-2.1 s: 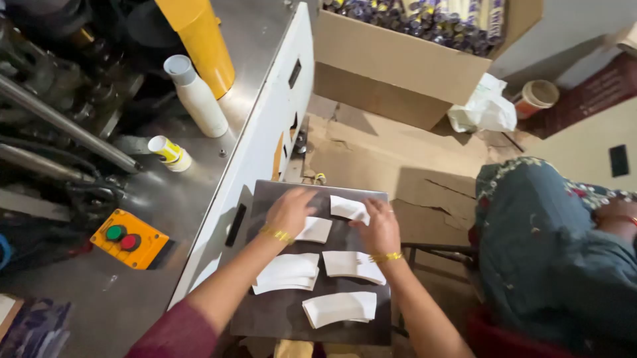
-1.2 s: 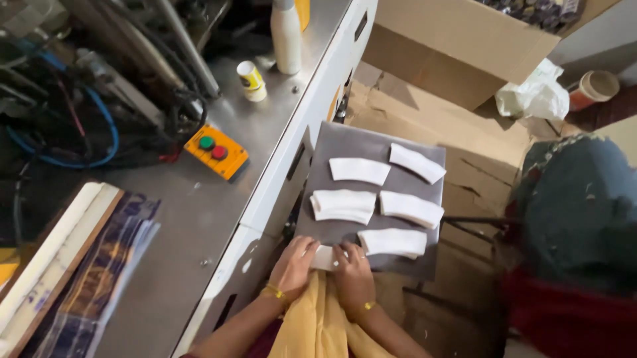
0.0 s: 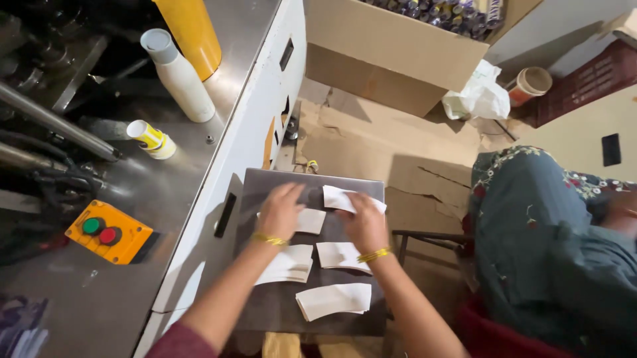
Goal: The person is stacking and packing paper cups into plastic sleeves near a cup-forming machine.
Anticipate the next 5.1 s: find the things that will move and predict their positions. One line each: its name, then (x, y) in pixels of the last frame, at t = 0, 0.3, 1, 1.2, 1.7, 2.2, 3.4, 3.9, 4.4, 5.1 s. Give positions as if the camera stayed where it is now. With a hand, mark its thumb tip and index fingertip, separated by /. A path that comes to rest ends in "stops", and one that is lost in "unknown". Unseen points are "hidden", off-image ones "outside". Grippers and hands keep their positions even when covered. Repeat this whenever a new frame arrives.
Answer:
bundle of white paper cup blanks: (350, 200) (356, 212) stops
bundle of white paper cup blanks: hidden (295, 222) (268, 334) (267, 327) (355, 263) (348, 258) (358, 261) stops
bundle of white paper cup blanks: hidden hidden hidden hidden hidden hidden (268, 327) (269, 333) (337, 315) (325, 310)
bundle of white paper cup blanks: (304, 221) (304, 221) (304, 221) (304, 221) (304, 221) (304, 221) (304, 221) (304, 221) (304, 221) (291, 223)
left hand: (301, 206)/(300, 185) (282, 229)/(285, 209) (252, 346)/(256, 323) (251, 340)/(256, 321) (341, 264)/(343, 259) (322, 238)/(328, 224) (259, 341)/(261, 309) (259, 335)/(261, 312) (325, 314)/(325, 305) (270, 231)/(272, 204)
right hand: (338, 211)/(347, 193) (307, 224)/(303, 211) (279, 343)/(280, 321) (281, 338)/(278, 317) (367, 274)/(362, 257) (370, 252)/(366, 237) (286, 341)/(287, 325) (284, 348)/(280, 316) (348, 322)/(343, 304) (309, 244)/(312, 220)

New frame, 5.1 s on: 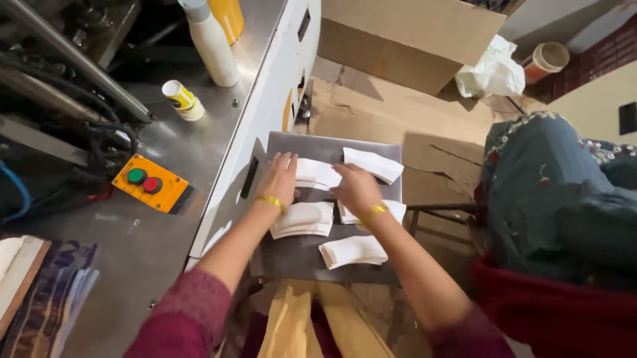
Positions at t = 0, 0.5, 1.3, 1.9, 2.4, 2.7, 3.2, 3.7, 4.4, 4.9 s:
bundle of white paper cup blanks: (315, 173) (307, 179) (304, 178) (197, 329) (184, 343) (177, 352) outside (261, 318) (287, 285) (289, 286)
left hand: (295, 182)/(295, 157) (299, 172)/(297, 170) (295, 175)/(297, 167) (201, 325)/(205, 310) outside outside outside (253, 304)/(256, 301) (275, 288)/(279, 269) (279, 284)/(283, 282)
right hand: (333, 192)/(335, 168) (319, 179)/(316, 169) (315, 173)/(311, 165) unknown

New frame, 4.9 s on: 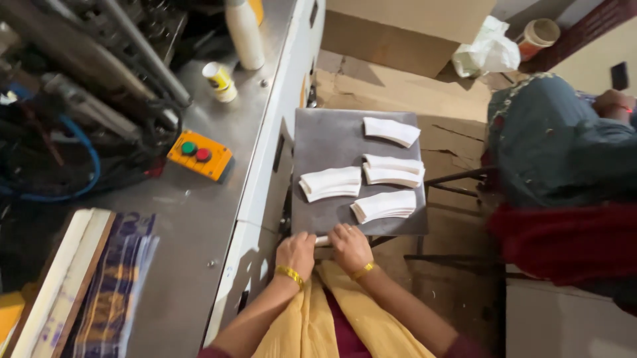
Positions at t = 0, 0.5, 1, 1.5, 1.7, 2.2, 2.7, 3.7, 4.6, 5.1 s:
bundle of white paper cup blanks: (321, 241) (382, 203) hidden hidden hidden hidden hidden hidden hidden hidden
stack of white paper cup blanks: (384, 207) (381, 205) (380, 211) (373, 221) (349, 223) (341, 217) (342, 216) (343, 204) (335, 203) (320, 200)
stack of white paper cup blanks: (330, 183) (330, 183) (330, 183) (330, 183) (326, 186) (327, 197) (307, 191) hidden hidden hidden
left hand: (310, 242)/(313, 240) (362, 211)/(362, 201) (371, 229)/(361, 193) (345, 208)/(338, 203) (319, 198)/(323, 175) (324, 211)/(317, 182) (309, 198)/(296, 190) (321, 211)/(328, 197) (307, 208)/(316, 186) (289, 192)/(280, 178)
right hand: (336, 245)/(332, 238) (404, 206)/(407, 210) (389, 208)/(390, 206) (378, 217)/(380, 223) (353, 215)/(354, 223) (345, 207)/(345, 212) (349, 210)/(345, 209) (342, 216)/(352, 174) (351, 192)/(350, 175) (330, 215)/(331, 185)

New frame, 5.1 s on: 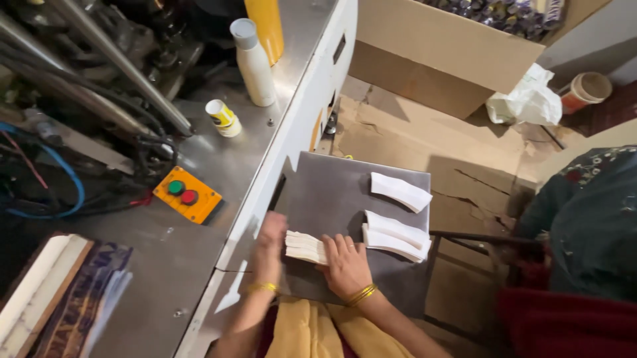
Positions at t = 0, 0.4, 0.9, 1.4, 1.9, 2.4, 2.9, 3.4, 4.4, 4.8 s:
stack of white paper cup blanks: (312, 249) (309, 250) (320, 252) (306, 250) (295, 269) outside outside outside outside outside
left hand: (280, 233)/(275, 215) (287, 251)/(289, 228) (302, 256)/(312, 231) (301, 252)/(290, 217) (294, 285)/(279, 243) outside outside outside outside outside
right hand: (319, 267)/(325, 236) (313, 262)/(323, 242) (326, 252)/(327, 234) (318, 266)/(320, 230) (307, 279)/(314, 254) (141, 336)/(127, 305) outside outside outside/(27, 318) outside

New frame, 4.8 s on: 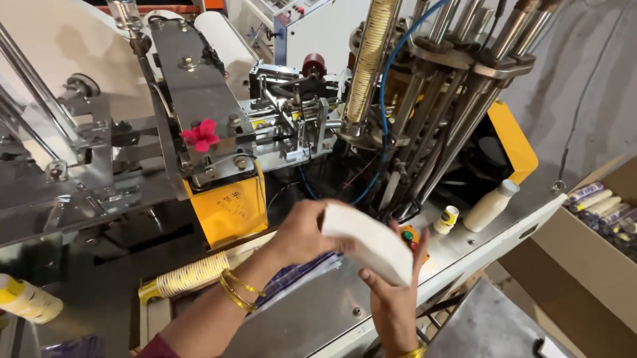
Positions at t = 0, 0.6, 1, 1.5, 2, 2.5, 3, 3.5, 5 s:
stack of white paper cup blanks: (368, 242) (407, 215) (366, 221) (334, 246) (329, 252) (340, 241) (285, 307) (257, 329) outside
left hand: (353, 236)/(348, 206) (358, 310)/(377, 285) (324, 283)/(326, 239) (292, 259)/(301, 231) (312, 259)/(302, 240) (335, 289)/(309, 255) (271, 324)/(267, 300) (245, 342)/(239, 323) outside
right hand: (362, 275)/(423, 233) (401, 225)/(422, 223) (363, 243)/(379, 226) (335, 267)/(349, 249) (332, 272)/(333, 251) (340, 255)/(355, 246) (290, 319)/(300, 283) (273, 349)/(273, 313) outside

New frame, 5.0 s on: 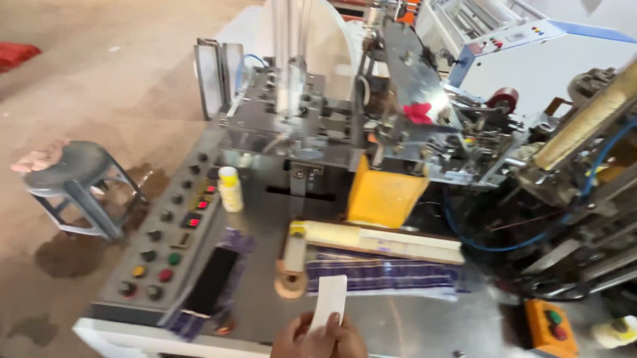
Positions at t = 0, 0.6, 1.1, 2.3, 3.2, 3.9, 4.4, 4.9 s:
stack of white paper cup blanks: (328, 304) (167, 287) (181, 167) outside (320, 105) (306, 74) stops
left hand: (322, 325)/(316, 316) (152, 283)/(181, 290) (146, 163)/(156, 137) outside (324, 84)/(327, 81) (251, 96)/(258, 91) unknown
right hand: (333, 306)/(326, 299) (210, 299)/(182, 264) (219, 191)/(206, 156) outside (304, 108)/(316, 104) (209, 118)/(223, 145) unknown

